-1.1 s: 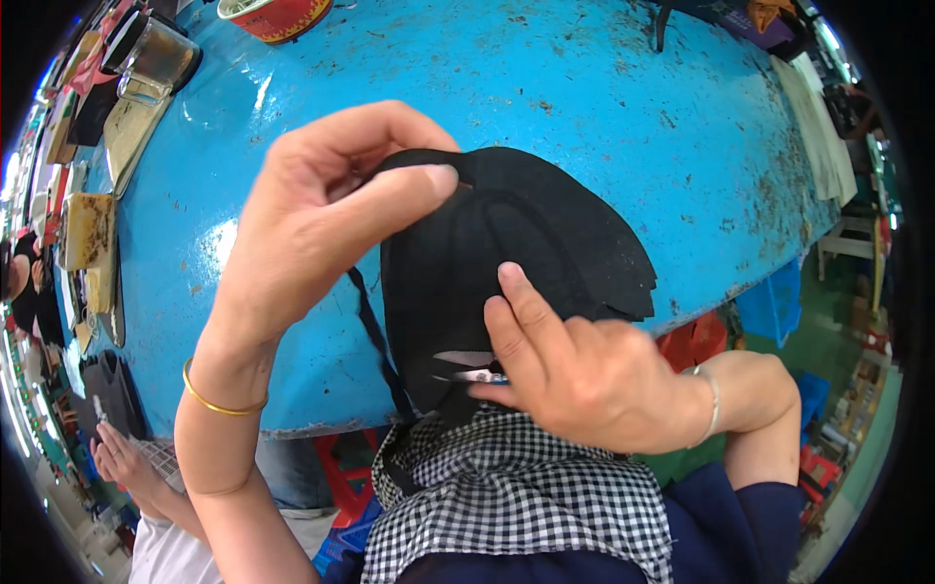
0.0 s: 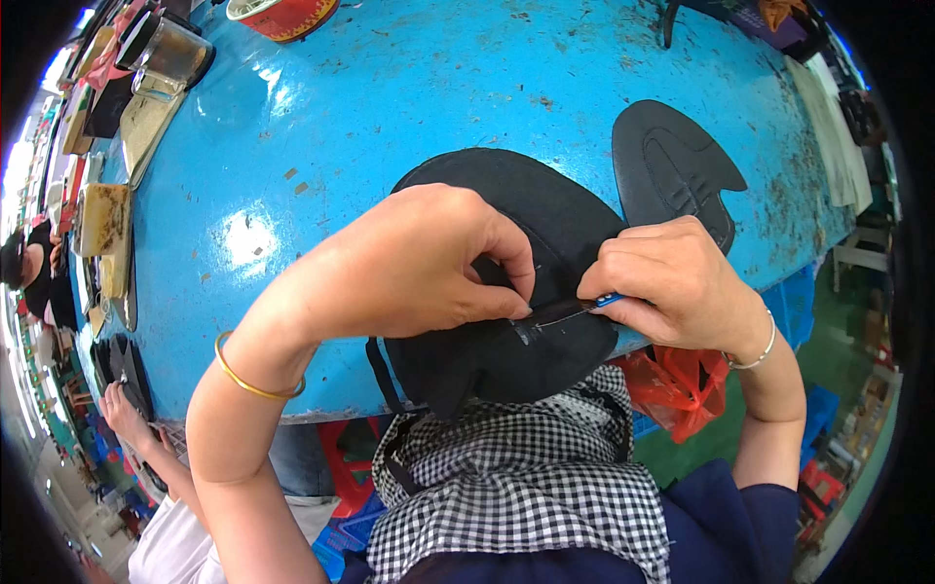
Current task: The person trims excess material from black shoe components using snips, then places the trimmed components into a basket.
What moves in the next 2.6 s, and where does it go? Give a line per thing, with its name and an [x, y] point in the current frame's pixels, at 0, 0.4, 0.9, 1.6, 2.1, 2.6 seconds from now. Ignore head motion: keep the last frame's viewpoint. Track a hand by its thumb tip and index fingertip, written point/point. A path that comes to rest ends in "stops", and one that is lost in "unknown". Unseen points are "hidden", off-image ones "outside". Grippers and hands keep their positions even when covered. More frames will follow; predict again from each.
blue-handled metal snips: [573, 310] [559, 317] [541, 275] [482, 373] [570, 328] [649, 280]
long black fabric strip: [374, 350] [381, 371] [379, 357] [321, 300] [423, 251] [497, 283]
black shoe upper piece: [523, 263] [523, 263] [523, 263] [523, 263] [719, 179] [678, 180]
left hand: [506, 300]/[502, 285] [507, 305]/[499, 289] [473, 273]/[471, 255] [405, 185]/[412, 177] [491, 285]/[485, 269] [516, 308]/[509, 291]
right hand: [605, 303]/[608, 291] [596, 310]/[603, 301] [572, 279]/[570, 257] [526, 350]/[512, 308] [783, 216]/[757, 181] [659, 276]/[663, 259]

